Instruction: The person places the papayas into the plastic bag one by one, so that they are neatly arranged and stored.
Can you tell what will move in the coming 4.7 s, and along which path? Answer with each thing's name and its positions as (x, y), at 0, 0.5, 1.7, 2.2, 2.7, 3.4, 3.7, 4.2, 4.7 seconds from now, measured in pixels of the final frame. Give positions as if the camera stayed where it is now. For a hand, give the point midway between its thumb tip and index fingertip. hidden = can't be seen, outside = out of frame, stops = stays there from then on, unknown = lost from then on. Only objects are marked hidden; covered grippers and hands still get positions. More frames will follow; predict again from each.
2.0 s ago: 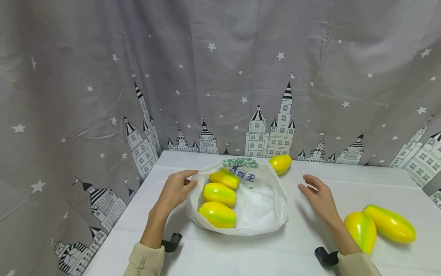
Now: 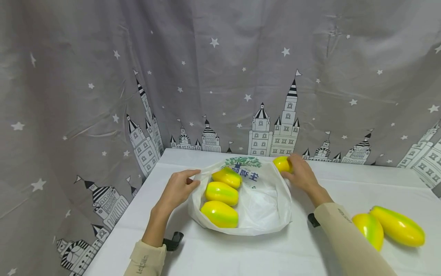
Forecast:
yellow-green papaya: (283, 165) (284, 167) (286, 172) (289, 174) (293, 175) (304, 176) (312, 185) (308, 192) (291, 192)
right hand: (276, 165) (274, 165) (277, 171) (279, 172) (284, 173) (294, 173) (300, 181) (295, 187) (279, 189)

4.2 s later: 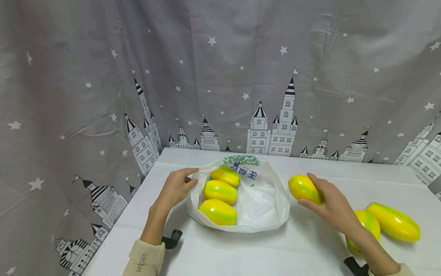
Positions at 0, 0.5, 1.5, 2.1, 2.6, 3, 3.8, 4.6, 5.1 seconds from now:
yellow-green papaya: (306, 189) (289, 190) (254, 183) (251, 179) (253, 180) (252, 180) (256, 179) stops
right hand: (293, 185) (277, 187) (244, 182) (243, 178) (245, 179) (245, 179) (249, 178) (269, 186) (293, 189)

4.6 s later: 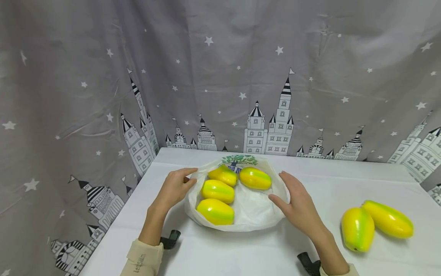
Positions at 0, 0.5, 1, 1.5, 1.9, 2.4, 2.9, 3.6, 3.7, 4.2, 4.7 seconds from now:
yellow-green papaya: (358, 229) (358, 229) (358, 229) (358, 229) (350, 226) (342, 220) (342, 221) (341, 221) (341, 220) (341, 218) (336, 210)
right hand: (266, 185) (289, 188) (323, 196) (342, 201) (335, 205) (321, 207) (325, 214) (324, 214) (325, 214) (324, 209) (321, 205)

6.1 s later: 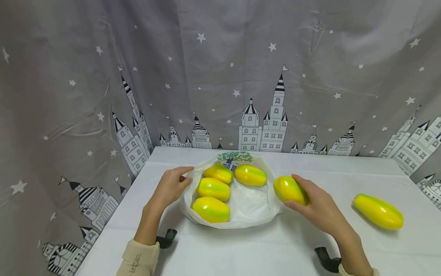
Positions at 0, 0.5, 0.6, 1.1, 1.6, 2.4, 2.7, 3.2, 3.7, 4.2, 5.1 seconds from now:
yellow-green papaya: (291, 192) (273, 194) (270, 195) (251, 199) (251, 192) (246, 187) (245, 188) (244, 190) (243, 191) (243, 191) (247, 191)
right hand: (280, 188) (262, 192) (259, 192) (242, 197) (241, 192) (238, 186) (237, 187) (235, 189) (235, 190) (235, 190) (243, 189)

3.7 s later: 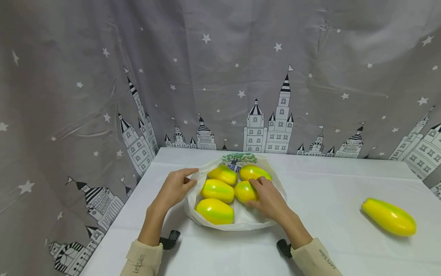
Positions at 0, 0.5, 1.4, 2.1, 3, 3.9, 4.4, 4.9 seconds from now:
right hand: (239, 191) (239, 191) (248, 191) (258, 191) (281, 191) (302, 193) (331, 199) (352, 204)

